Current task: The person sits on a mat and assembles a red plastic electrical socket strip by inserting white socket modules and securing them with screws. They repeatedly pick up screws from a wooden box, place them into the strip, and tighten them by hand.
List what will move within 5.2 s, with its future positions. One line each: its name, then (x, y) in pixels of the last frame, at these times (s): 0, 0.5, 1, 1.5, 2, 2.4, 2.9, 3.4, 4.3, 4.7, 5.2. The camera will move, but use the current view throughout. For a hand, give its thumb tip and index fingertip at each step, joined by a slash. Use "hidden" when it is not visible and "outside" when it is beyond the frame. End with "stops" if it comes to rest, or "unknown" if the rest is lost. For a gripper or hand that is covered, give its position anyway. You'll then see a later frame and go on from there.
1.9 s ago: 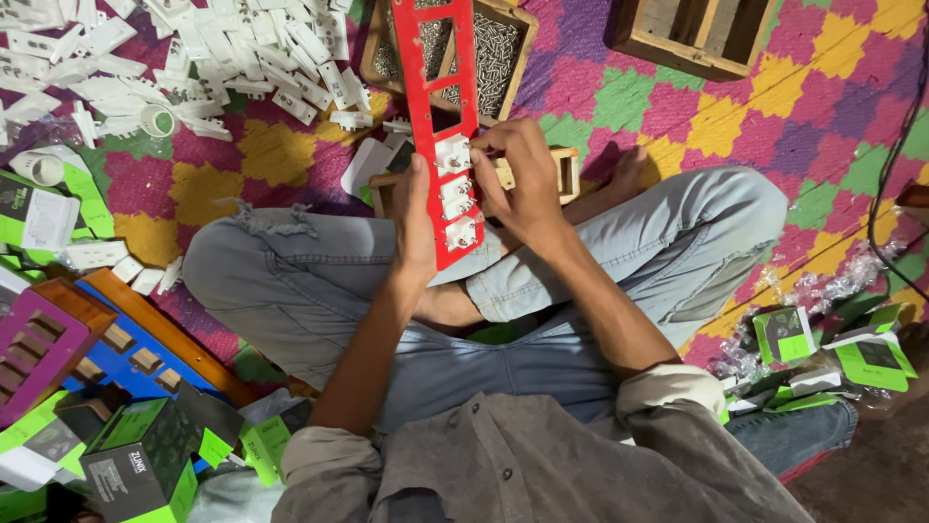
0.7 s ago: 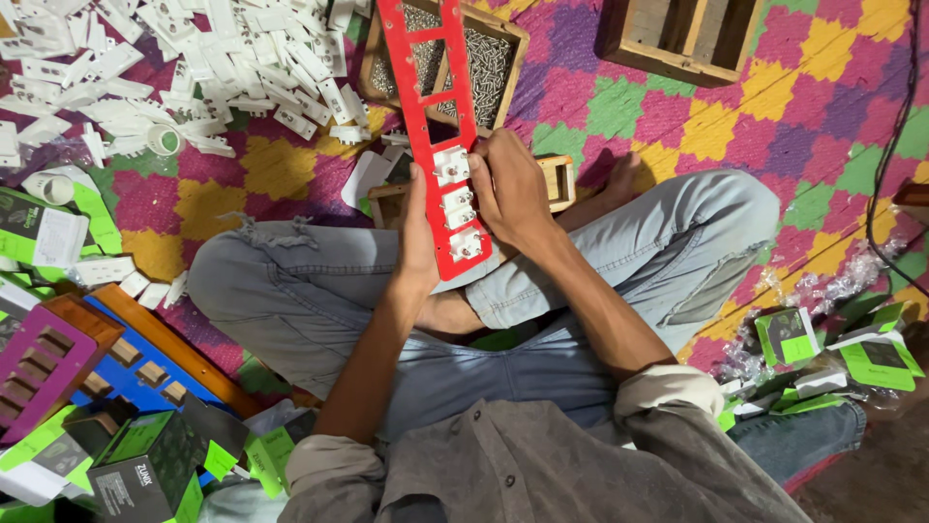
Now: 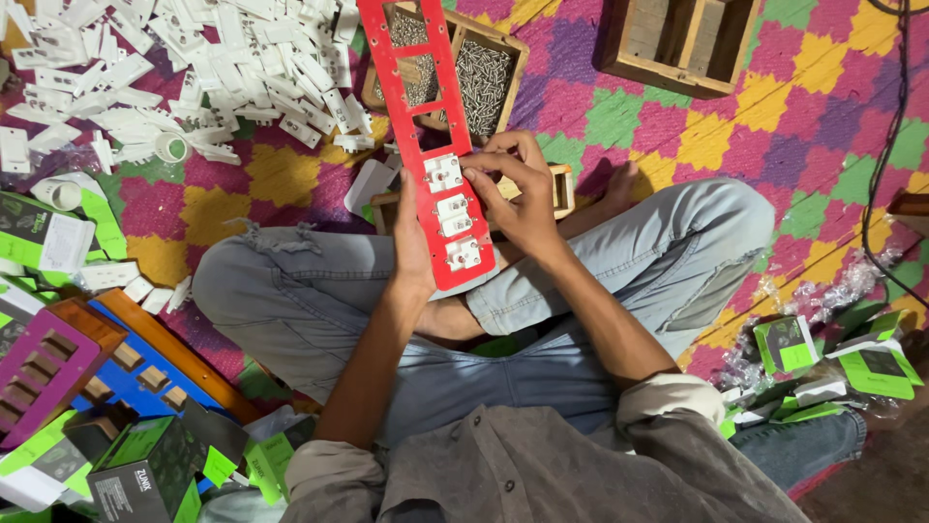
left hand: (397, 174)/(458, 173) (394, 172)/(451, 164) (390, 172)/(445, 162) (385, 170)/(435, 156) (385, 172)/(435, 157) (383, 171)/(432, 157) (383, 171)/(424, 158) (382, 169)/(425, 152) (430, 175)/(404, 142) (426, 173)/(410, 141) (437, 177)/(419, 149)
right hand: (468, 174)/(467, 160) (463, 180)/(467, 158) (462, 180)/(462, 165) (457, 186)/(458, 168) (458, 189)/(463, 165) (454, 190)/(460, 169) (458, 188)/(460, 159) (455, 190)/(461, 166) (458, 190)/(457, 144) stops

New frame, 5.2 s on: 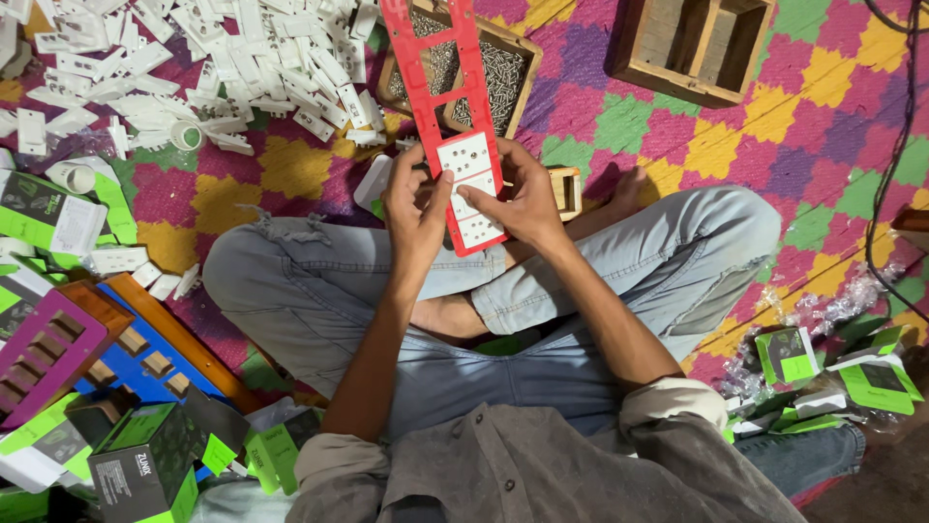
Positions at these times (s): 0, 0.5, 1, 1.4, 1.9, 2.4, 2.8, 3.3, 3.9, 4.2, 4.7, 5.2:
red plastic socket strip: (451, 112) (441, 116) (467, 126) (489, 124) (496, 118) (492, 150) (499, 153) (495, 138) (494, 146) (464, 130) (457, 181) (450, 197)
left hand: (447, 174)/(432, 146) (433, 166)/(425, 150) (429, 164)/(422, 134) (362, 153)/(364, 129) (397, 160)/(375, 131) (488, 217)/(447, 133) (510, 229)/(452, 139) (458, 170)/(458, 153) (462, 181)/(457, 181) (464, 181)/(454, 174) (468, 180)/(470, 173) (444, 191)/(456, 180)
right hand: (464, 194)/(476, 146) (468, 184)/(469, 147) (481, 178)/(478, 167) (490, 170)/(480, 147) (489, 172)/(485, 138) (538, 168)/(534, 170) (571, 131)/(561, 117) (531, 150)/(524, 134) (532, 147)/(523, 133) (501, 173)/(501, 137) (504, 236)/(481, 150) (418, 65)/(411, 41)

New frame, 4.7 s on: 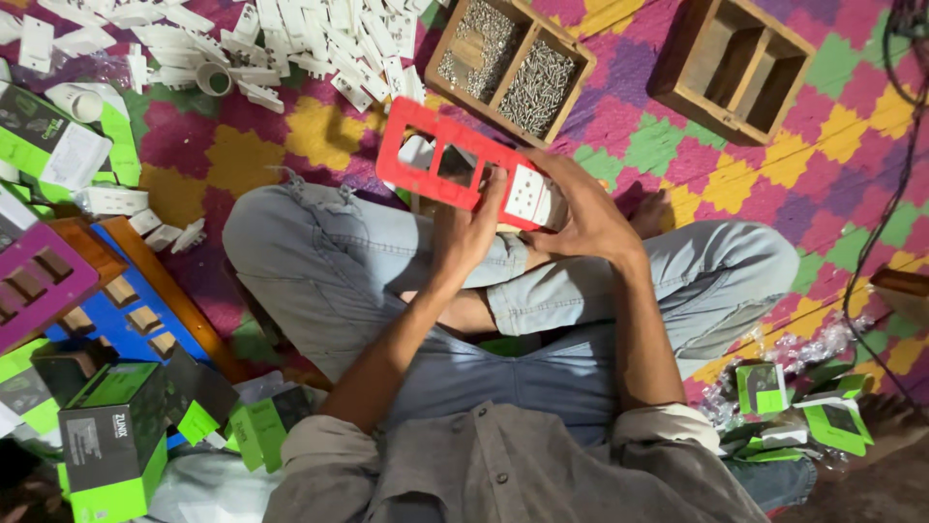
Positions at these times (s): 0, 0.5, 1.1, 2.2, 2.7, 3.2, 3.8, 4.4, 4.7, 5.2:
red plastic socket strip: (491, 177) (476, 191) (482, 182) (469, 161) (477, 175) (464, 172) (485, 195) (467, 177) stops
white socket module: hidden hidden outside (507, 195) (477, 172) (462, 170) (491, 200) (468, 180) stops
left hand: (500, 178)/(500, 171) (473, 185)/(482, 175) (472, 174)/(484, 169) (423, 179)/(472, 146) (433, 190)/(476, 167) (442, 180)/(464, 167) (502, 204)/(499, 182) (477, 186)/(464, 166) (482, 184)/(466, 159) (483, 182)/(466, 162)
right hand: (531, 240)/(526, 150) (478, 53)/(474, 27) outside (495, 211)/(531, 191) (472, 197)/(500, 202) (468, 215)/(472, 194) (543, 95)/(542, 72) (548, 93)/(542, 86) (540, 96)/(548, 88) (542, 130)/(537, 121)

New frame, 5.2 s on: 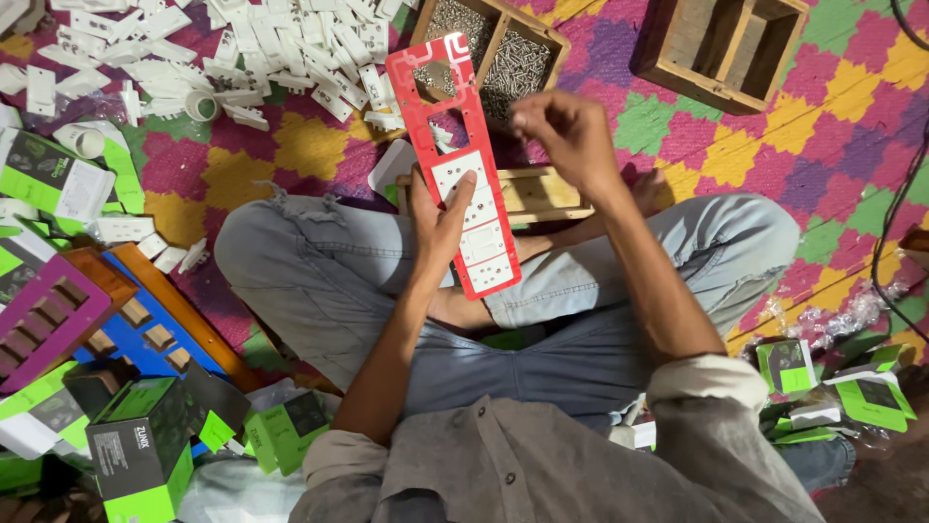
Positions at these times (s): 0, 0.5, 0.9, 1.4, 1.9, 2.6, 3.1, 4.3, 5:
red plastic socket strip: (456, 173) (454, 177) (457, 177) (459, 180) (456, 179) (458, 178) (459, 179) (498, 261) (284, 71)
white socket module: (459, 176) (457, 178) (460, 179) (464, 183) (460, 182) (462, 181) (464, 182) (490, 254) (339, 129)
small metal screw: (512, 116) (489, 180) (487, 179) (484, 181) (483, 180) (484, 176) hidden hidden hidden
left hand: (468, 177)/(450, 159) (469, 179)/(447, 162) (473, 181)/(451, 163) (468, 184)/(446, 167) (463, 182)/(444, 163) (467, 184)/(446, 157) (470, 187)/(448, 156) (476, 266)/(493, 227) (296, 163)/(334, 111)
right hand: (521, 119)/(516, 111) (499, 183)/(494, 174) (493, 183)/(492, 173) (489, 185)/(488, 183) (491, 187)/(488, 182) (492, 181)/(488, 177) (487, 179)/(499, 173) (517, 228)/(505, 227) (493, 86)/(495, 78)

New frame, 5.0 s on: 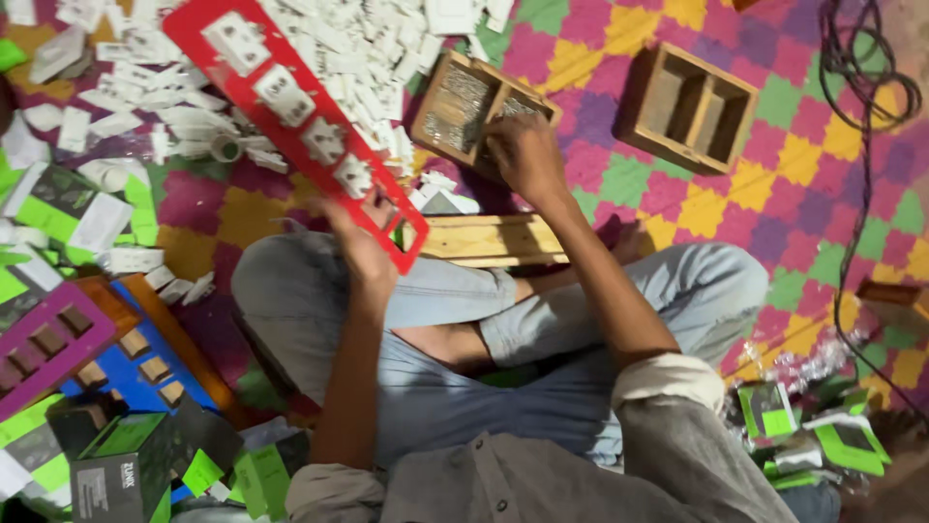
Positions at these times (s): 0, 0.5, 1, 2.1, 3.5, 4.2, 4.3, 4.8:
red plastic socket strip: (308, 123) (344, 139) (383, 140) (440, 164) (474, 177) (464, 174) stops
white socket module: (353, 176) (374, 177) (405, 182) (451, 202) (478, 215) (471, 211) stops
small metal nut: hidden hidden hidden (533, 204) (493, 211) (489, 207) stops
left hand: (311, 205)/(348, 160) (321, 189)/(370, 145) (356, 181)/(412, 149) (410, 197)/(458, 176) (435, 203)/(489, 196) (429, 202)/(483, 193) stops
right hand: (494, 144)/(495, 137) (480, 109)/(477, 106) (490, 122)/(499, 124) (538, 204)/(539, 199) (502, 220)/(503, 205) (497, 242)/(500, 211) (495, 236)/(497, 221) (495, 243)/(500, 210)

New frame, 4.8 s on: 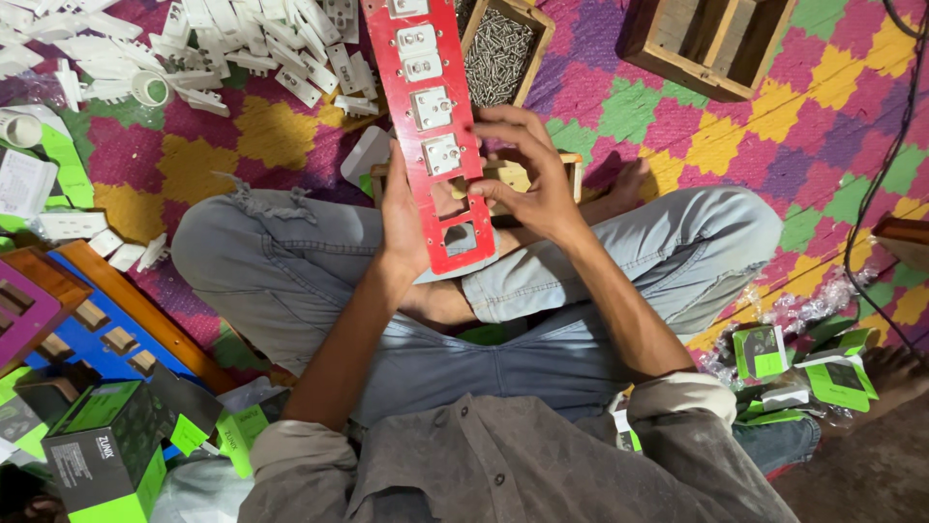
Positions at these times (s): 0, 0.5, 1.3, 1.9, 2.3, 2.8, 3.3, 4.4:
red plastic socket strip: (430, 108) (433, 109) (441, 112) (433, 109) (404, 114) (411, 118) stops
left hand: (389, 144)/(454, 130) (391, 143)/(458, 131) (397, 147)/(464, 137) (447, 157)/(405, 119) (428, 149)/(405, 119) (433, 150)/(408, 122) (439, 153)/(416, 125) (433, 149)/(408, 126)
right hand: (473, 192)/(477, 153) (472, 188)/(481, 166) (466, 187)/(495, 148) (466, 209)/(469, 144) (504, 146)/(499, 153) (501, 80)/(500, 71) (496, 75)/(498, 60) (496, 65)/(511, 64)

